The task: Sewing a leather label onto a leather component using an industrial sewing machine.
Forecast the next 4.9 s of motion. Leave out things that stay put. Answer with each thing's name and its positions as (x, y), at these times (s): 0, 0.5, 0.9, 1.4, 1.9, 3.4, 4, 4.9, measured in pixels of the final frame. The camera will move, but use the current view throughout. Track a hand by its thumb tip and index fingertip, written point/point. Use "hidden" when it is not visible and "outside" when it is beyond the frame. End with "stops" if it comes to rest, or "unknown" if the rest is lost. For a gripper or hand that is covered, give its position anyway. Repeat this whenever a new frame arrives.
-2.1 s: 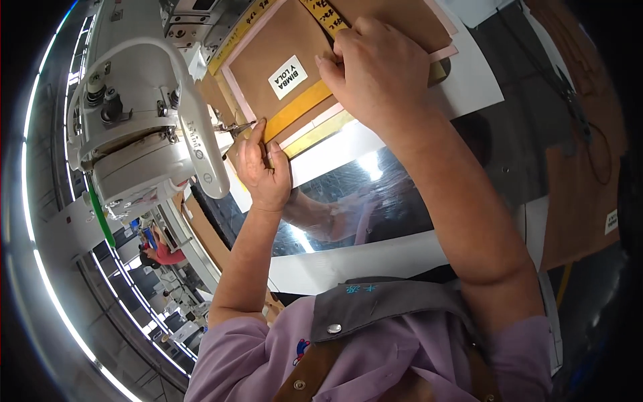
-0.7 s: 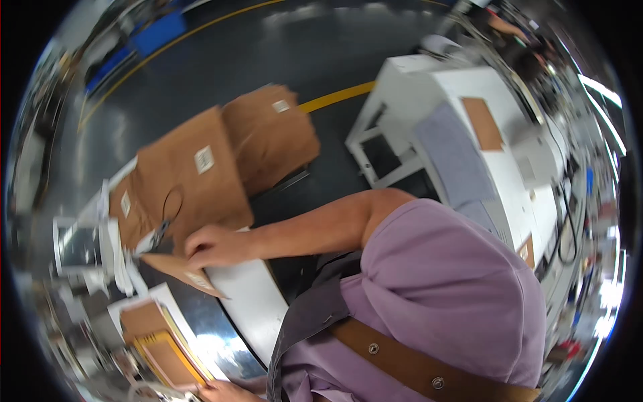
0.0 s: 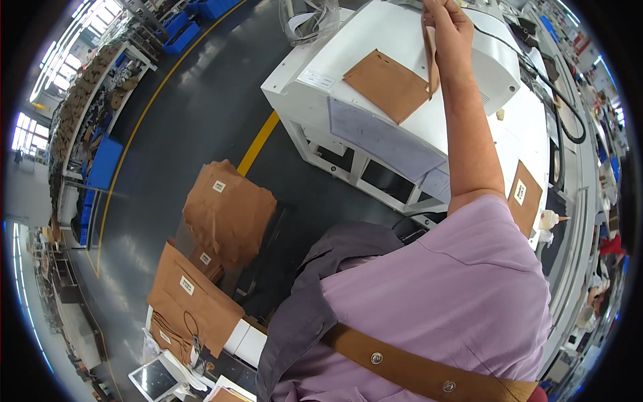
brown pocket piece with white label: (431, 58) (424, 39) (393, 68) (393, 75) (393, 75) hidden hidden hidden
brown pocket piece with white label: (388, 85) (388, 85) (388, 85) (373, 93) (359, 70) outside outside outside
left hand: (233, 388)/(228, 389) (228, 377)/(222, 378) (238, 375)/(233, 375) (245, 363)/(241, 362) (237, 347)/(231, 344) outside outside outside
right hand: (428, 3)/(430, 15) (437, 8)/(435, 18) (365, 76)/(374, 75) (403, 119)/(402, 112) (344, 33)/(343, 30) outside outside outside

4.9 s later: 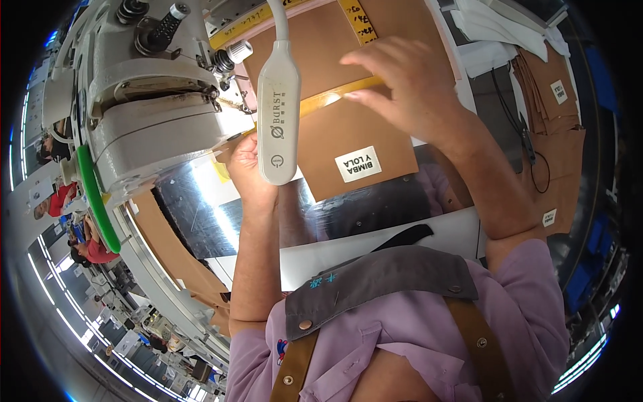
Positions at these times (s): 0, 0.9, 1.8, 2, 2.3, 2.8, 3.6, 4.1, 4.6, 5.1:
brown pocket piece with white label: (352, 141) (288, 73) (303, 67) (291, 66) (309, 66) (304, 63) (314, 63) (310, 53) (301, 48) (292, 68)
left hand: (277, 133)/(272, 128) (291, 146)/(275, 122) (303, 133)/(275, 114) (298, 138)/(272, 116) (290, 139)/(268, 116) (287, 141)/(266, 118) (296, 133)/(273, 111) (298, 126)/(269, 107) (311, 126)/(273, 107) (323, 121)/(279, 104)
right hand: (355, 87)/(360, 75) (253, 36)/(255, 27) (256, 42)/(251, 33) (257, 43)/(253, 36) (247, 48)/(251, 39) (261, 60)/(254, 51) (265, 68)/(254, 44) (263, 69)/(248, 49) (265, 48)/(254, 31) (239, 57)/(239, 38)

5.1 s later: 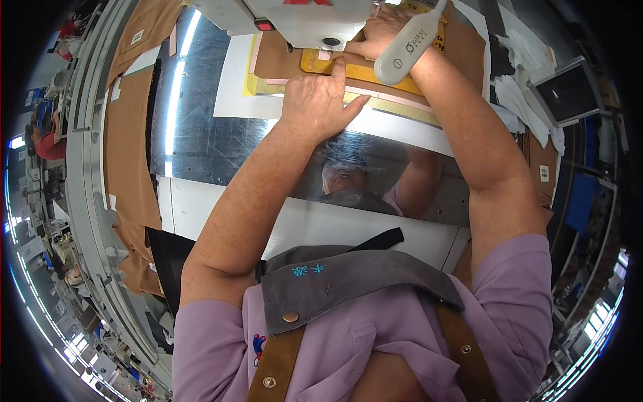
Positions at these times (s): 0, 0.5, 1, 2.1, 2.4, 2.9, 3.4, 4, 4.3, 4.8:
brown pocket piece with white label: (374, 42) (375, 42) (373, 44) (375, 42) (374, 38) (375, 41) (375, 60) (371, 82) (372, 96) (368, 99)
left hand: (365, 96)/(335, 64) (361, 99)/(334, 61) (357, 95)/(332, 59) (364, 95)/(338, 68) (363, 91)/(340, 64) (362, 103)/(340, 65) (366, 129)/(344, 82) (346, 158)/(333, 111) (340, 172)/(329, 125) (297, 102)/(264, 70)
right hand: (344, 7)/outside (350, 10)/outside (351, 15)/outside (347, 30)/(349, 7) (347, 30)/(348, 7) (350, 39)/(350, 13) (348, 50)/(347, 30) (351, 79)/(349, 54) (346, 91)/(342, 61) (347, 97)/(345, 68)

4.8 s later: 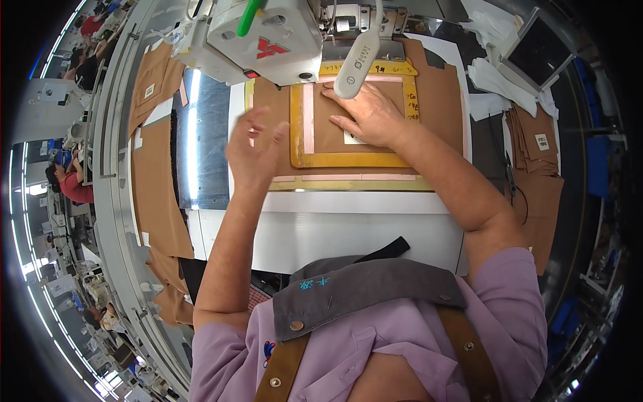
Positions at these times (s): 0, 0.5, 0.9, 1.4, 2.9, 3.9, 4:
brown pocket piece with white label: (354, 117) (369, 113) stops
left hand: (292, 132)/(261, 110) (264, 79)/(231, 56) (241, 83)/(218, 61) (237, 153)/(221, 137) (257, 186)/(235, 160) (266, 211)/(244, 186) (266, 213)/(245, 190)
right hand: (335, 119)/(328, 95) (397, 117)/(395, 101) (491, 100)/(500, 84) (519, 62)/(542, 57) (529, 70)/(552, 69) (539, 100)/(562, 100) (538, 104)/(562, 104)

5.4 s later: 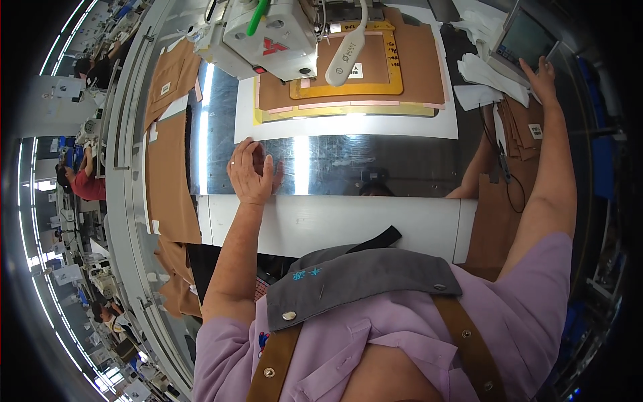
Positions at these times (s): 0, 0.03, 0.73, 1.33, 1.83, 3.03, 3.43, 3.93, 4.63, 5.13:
left hand: (267, 159)/(254, 144) (268, 158)/(255, 143) (261, 160)/(252, 146) (264, 158)/(255, 145) (268, 156)/(256, 141) (272, 155)/(262, 141) (276, 134)/(267, 118) (308, 12)/(297, 2) (289, 9)/(284, 10) (344, 137)/(352, 131)
right hand: (518, 58)/(540, 54) (520, 58)/(541, 55) (510, 80)/(531, 73) (502, 79)/(524, 68) (509, 74)/(524, 68) (332, 72)/(338, 69) (338, 112)/(344, 109) (347, 205)/(349, 203) (355, 214)/(354, 211) (356, 212)/(355, 210)

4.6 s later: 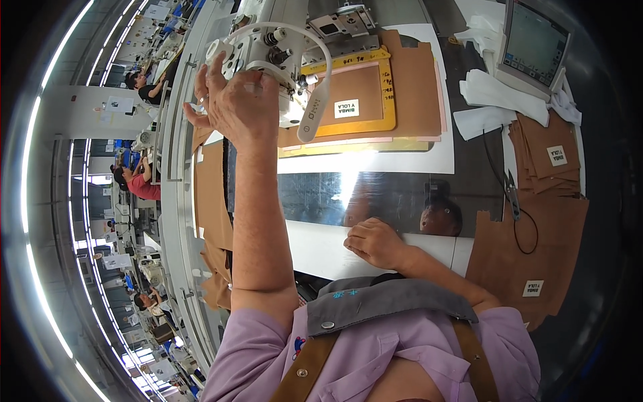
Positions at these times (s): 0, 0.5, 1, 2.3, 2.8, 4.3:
left hand: (265, 79)/(261, 81) (305, 197)/(307, 193) (316, 213)/(316, 213) (290, 73)/(295, 67) (288, 83)/(305, 68) (286, 215)/(284, 213)
right hand: (349, 247)/(349, 244) (350, 246)/(351, 244) (350, 234)/(348, 229) (318, 100)/(312, 96) (316, 104)/(313, 108) (321, 120)/(319, 123)

